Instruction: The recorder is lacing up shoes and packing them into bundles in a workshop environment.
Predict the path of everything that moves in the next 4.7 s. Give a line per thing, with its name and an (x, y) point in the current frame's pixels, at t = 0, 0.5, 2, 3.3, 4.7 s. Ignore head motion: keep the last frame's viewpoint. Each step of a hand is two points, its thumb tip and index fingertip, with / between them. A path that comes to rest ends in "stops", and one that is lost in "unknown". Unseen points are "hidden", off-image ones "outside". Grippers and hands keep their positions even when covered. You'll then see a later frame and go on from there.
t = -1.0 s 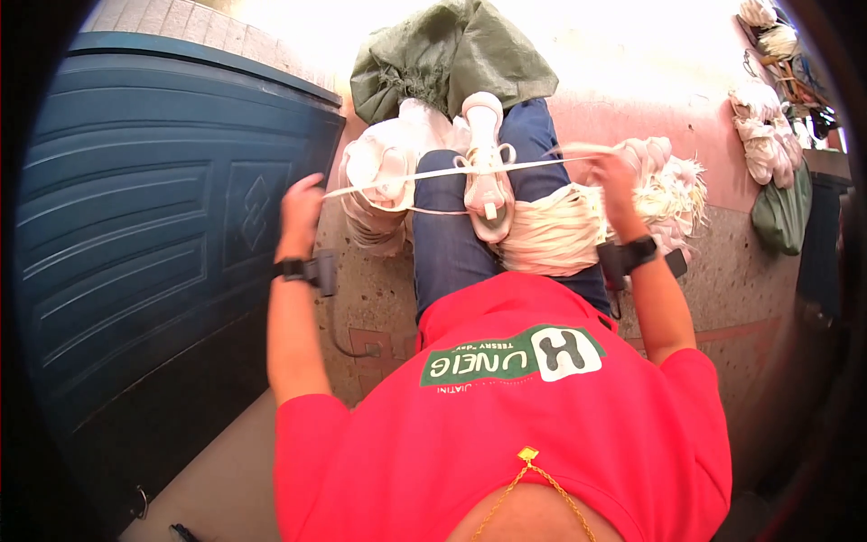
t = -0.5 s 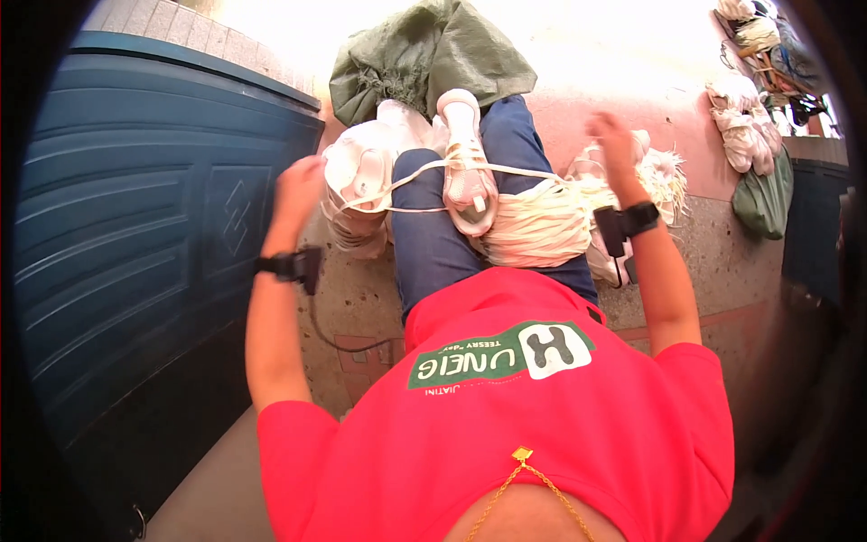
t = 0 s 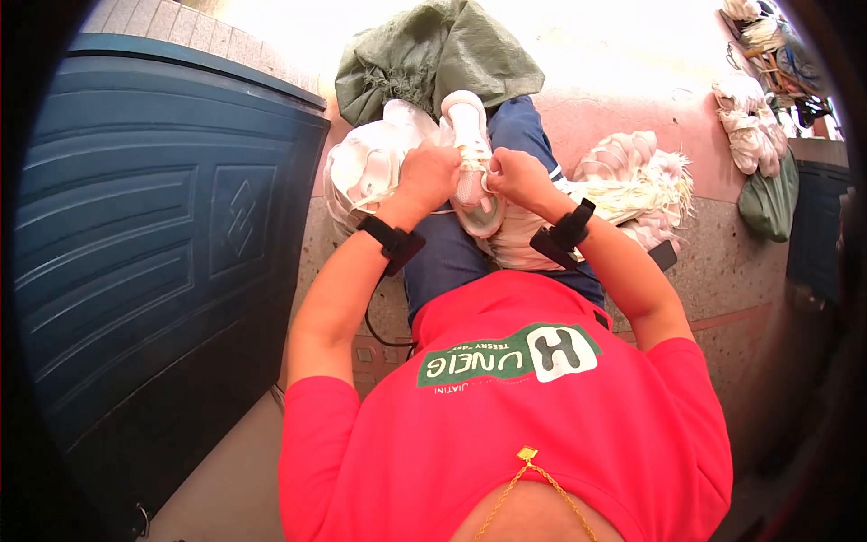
white shoelace: (473, 164) (470, 152) (493, 158) (497, 158) (461, 166)
left hand: (460, 169)/(453, 166) (453, 189)/(453, 182) (483, 161)/(485, 150) (487, 163)/(493, 150) (432, 189)/(422, 184)
right hand: (495, 178)/(499, 171) (493, 171)/(489, 161) (496, 163)/(505, 150) (495, 164)/(501, 148) (483, 164)/(483, 154)

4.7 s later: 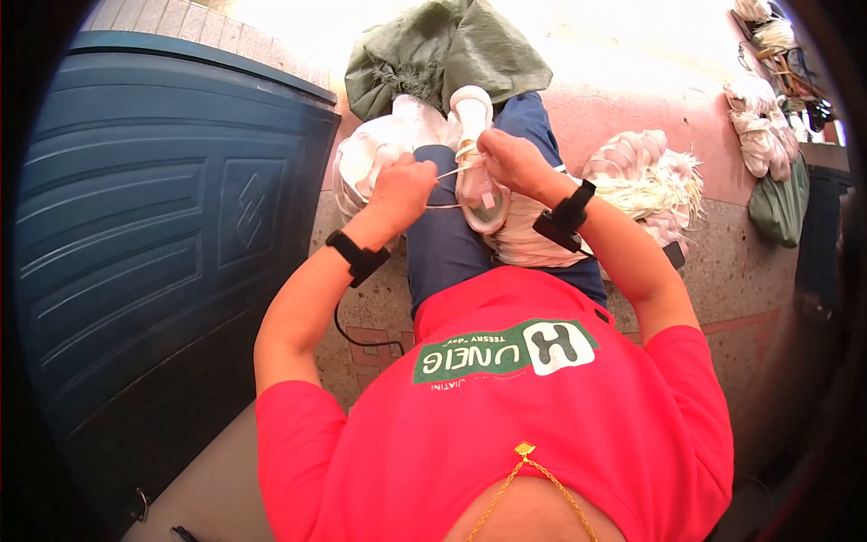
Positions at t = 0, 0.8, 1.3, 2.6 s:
left hand: (437, 183)/(426, 179) (362, 128)/(376, 134) (401, 180)/(392, 164) (445, 170)/(444, 171)
right hand: (488, 160)/(488, 150) (544, 100)/(532, 93) (570, 152)/(574, 141) (511, 166)/(509, 161)

